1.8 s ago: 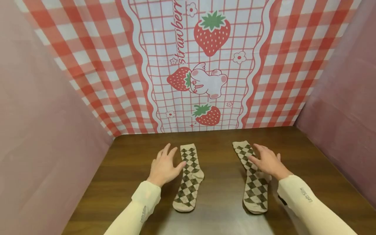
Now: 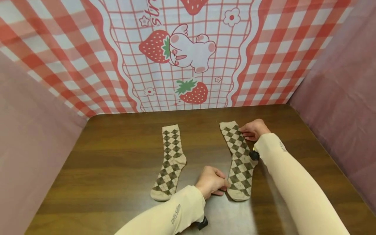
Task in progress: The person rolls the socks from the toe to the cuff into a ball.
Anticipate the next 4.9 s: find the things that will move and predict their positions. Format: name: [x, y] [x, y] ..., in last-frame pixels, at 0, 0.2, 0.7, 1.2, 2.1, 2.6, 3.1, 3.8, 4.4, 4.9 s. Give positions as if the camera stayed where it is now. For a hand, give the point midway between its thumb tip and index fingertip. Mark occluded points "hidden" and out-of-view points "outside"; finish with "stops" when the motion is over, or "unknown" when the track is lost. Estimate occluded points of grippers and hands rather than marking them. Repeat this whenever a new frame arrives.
beige and olive argyle sock: [241, 161] [240, 160] [240, 161] [238, 159] [235, 155] [226, 153] [217, 153] [202, 154] [190, 156] [180, 158]
left hand: [232, 181] [231, 184] [230, 185] [230, 185] [226, 183] [216, 182] [207, 182] [189, 184] [175, 188] [165, 190]
right hand: [242, 129] [242, 129] [241, 129] [241, 127] [238, 121] [231, 118] [223, 116] [207, 116] [197, 116] [188, 119]

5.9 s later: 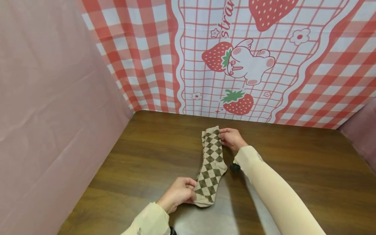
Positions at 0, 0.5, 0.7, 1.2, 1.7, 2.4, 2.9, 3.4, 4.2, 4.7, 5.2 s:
left hand: [200, 193] [200, 194] [199, 194] [199, 193] [198, 191] [198, 189] [201, 190] [206, 192] [207, 188] [212, 194] [212, 188]
right hand: [222, 133] [218, 134] [218, 134] [220, 135] [221, 134] [220, 133] [226, 137] [231, 149] [214, 198] [217, 197] [217, 190]

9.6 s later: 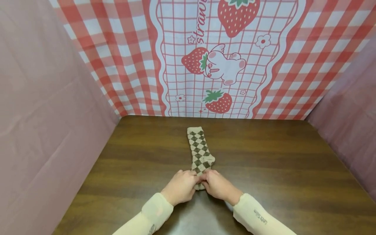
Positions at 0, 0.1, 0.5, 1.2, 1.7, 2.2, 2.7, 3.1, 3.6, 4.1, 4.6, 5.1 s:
left hand: [199, 184] [199, 183] [199, 183] [201, 178] [201, 178] [200, 180] [200, 178] [200, 182] [200, 182] [200, 179] [201, 179] [201, 174]

